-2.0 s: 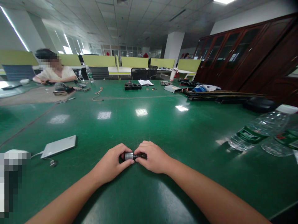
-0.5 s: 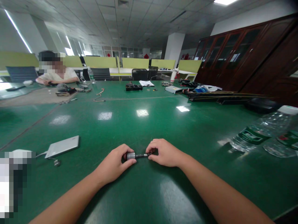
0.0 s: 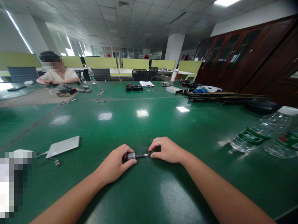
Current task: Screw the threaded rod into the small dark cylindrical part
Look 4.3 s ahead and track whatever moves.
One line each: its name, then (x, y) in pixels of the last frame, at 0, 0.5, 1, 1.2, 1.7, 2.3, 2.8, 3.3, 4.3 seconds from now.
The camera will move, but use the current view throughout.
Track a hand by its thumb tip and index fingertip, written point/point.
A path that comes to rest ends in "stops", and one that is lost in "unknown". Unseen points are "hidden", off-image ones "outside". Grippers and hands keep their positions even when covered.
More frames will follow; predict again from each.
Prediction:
small dark cylindrical part: (153, 152) (147, 155) (145, 155) (145, 156) (144, 156) (145, 157) (145, 157) (149, 156) (157, 150)
right hand: (151, 156)/(148, 153) (142, 160)/(139, 156) (139, 158)/(136, 156) (139, 161)/(136, 157) (139, 161)/(136, 158) (139, 162)/(137, 159) (140, 161)/(138, 159) (144, 161)/(142, 159) (155, 155)/(152, 152)

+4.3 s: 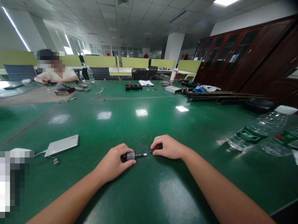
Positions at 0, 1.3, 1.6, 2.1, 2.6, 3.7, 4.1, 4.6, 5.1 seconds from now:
small dark cylindrical part: (156, 149) (144, 153) stops
right hand: (154, 153)/(151, 151) (138, 157)/(136, 155) (139, 159)/(135, 155) (140, 159)/(138, 157) (141, 160)/(140, 156) (141, 160)/(138, 157) (139, 158)/(136, 156) (138, 159)/(135, 156) (141, 159)/(138, 157)

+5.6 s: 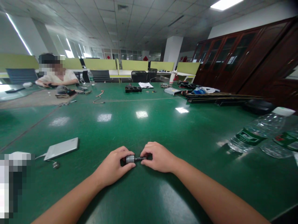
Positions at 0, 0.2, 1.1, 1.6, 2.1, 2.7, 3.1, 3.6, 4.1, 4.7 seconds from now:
small dark cylindrical part: (148, 157) (150, 155) (143, 157) (143, 156) (143, 156) (154, 150) (149, 154) (143, 157) stops
right hand: (142, 163)/(142, 160) (146, 162)/(145, 159) (139, 161)/(135, 158) (138, 159)/(135, 156) (138, 160)/(136, 157) (151, 156)/(148, 153) (143, 160)/(141, 157) (137, 161)/(135, 158) stops

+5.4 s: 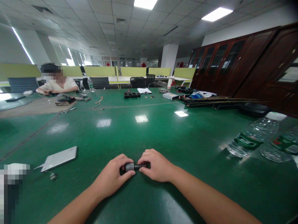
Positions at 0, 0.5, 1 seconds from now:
small dark cylindrical part: (145, 165) (148, 164) (155, 158)
right hand: (141, 170)/(138, 168) (142, 170)/(141, 167) (151, 164)/(150, 161)

